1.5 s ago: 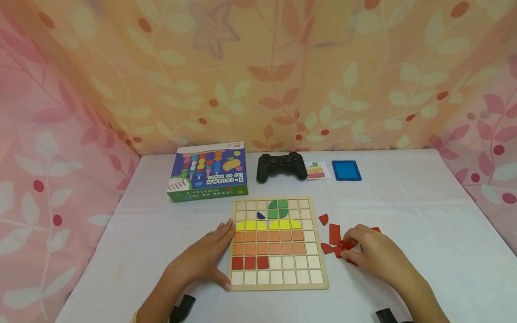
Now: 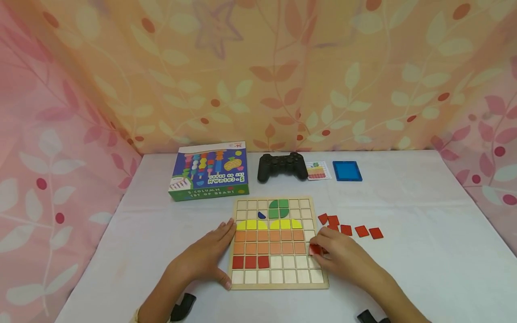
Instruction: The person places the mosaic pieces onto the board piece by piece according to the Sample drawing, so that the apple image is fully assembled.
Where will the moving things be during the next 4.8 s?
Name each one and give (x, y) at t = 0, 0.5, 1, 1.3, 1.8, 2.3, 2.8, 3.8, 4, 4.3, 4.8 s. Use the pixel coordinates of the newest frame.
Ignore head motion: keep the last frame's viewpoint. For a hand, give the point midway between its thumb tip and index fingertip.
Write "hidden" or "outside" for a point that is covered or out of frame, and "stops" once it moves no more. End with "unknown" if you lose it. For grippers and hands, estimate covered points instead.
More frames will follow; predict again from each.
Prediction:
red square tile: (315, 249) (275, 262) stops
red square tile: hidden (354, 253) (354, 253) (354, 253) (354, 253) (347, 249) (339, 248) (288, 263) stops
right hand: (309, 254) (271, 268) (266, 268) (284, 263) (352, 257) (344, 256) (335, 252) (284, 269) (282, 269) (290, 261) (360, 232)

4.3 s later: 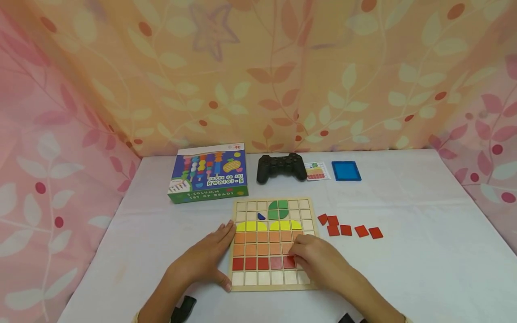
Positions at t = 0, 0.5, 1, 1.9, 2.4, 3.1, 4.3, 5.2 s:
red square tile: (376, 232) (372, 230) (376, 229) (340, 238) (301, 264) stops
right hand: (290, 261) (360, 232) (372, 235) (335, 245) (297, 271) (329, 237) (319, 221) (324, 226)

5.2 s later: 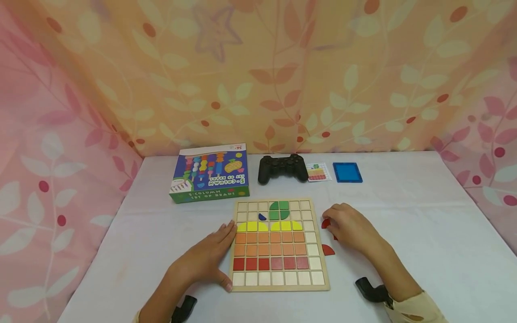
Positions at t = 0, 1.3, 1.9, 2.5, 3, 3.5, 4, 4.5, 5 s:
red quarter-circle tile: (326, 223) (274, 262) (257, 269) (238, 278) stops
red square tile: hidden (339, 235) (339, 235) (339, 235) (340, 235) (341, 236) (327, 239) (284, 253) (245, 269)
right hand: (325, 227) (272, 261) (234, 285) (245, 285) (334, 245) (338, 241) (322, 244) (278, 257) (247, 282)

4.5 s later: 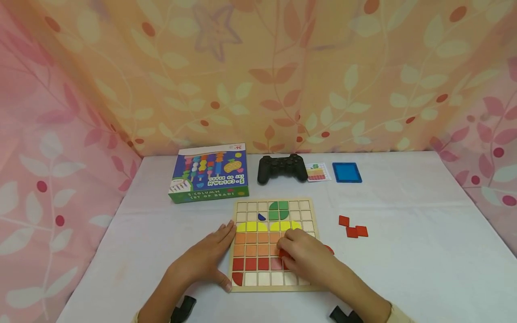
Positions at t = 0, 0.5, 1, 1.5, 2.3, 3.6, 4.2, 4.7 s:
red square tile: (284, 253) (245, 269) (248, 274) (251, 279) stops
red square tile: (344, 221) (344, 221) (344, 221) (344, 221) (344, 219) hidden (263, 278) (264, 279)
right hand: (278, 258) (246, 282) (248, 286) (271, 270) (339, 223) (262, 282) (271, 285) (351, 237)

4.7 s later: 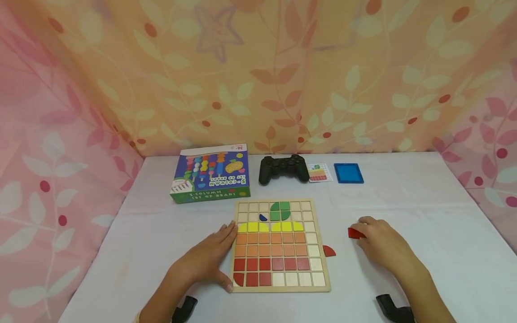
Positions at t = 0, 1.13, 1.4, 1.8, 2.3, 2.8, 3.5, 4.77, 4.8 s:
red square tile: (354, 233) (298, 262) (282, 272) (275, 280) stops
right hand: (352, 238) (299, 266) (280, 277) (276, 284) (275, 285) (280, 285) (361, 234) (281, 289) (280, 289)

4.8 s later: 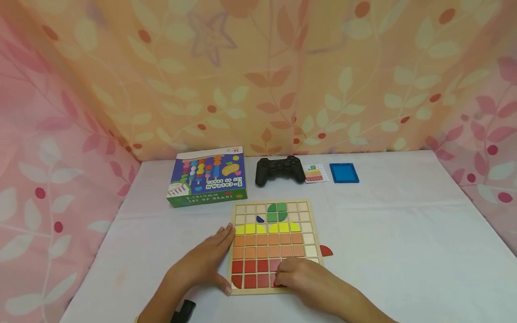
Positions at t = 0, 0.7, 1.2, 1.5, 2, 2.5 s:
red quarter-circle tile: (326, 251) (325, 245) (329, 245) (328, 248) (299, 276) (301, 277)
right hand: (278, 290) (322, 250) (327, 252) (325, 254) (294, 283) (295, 282)

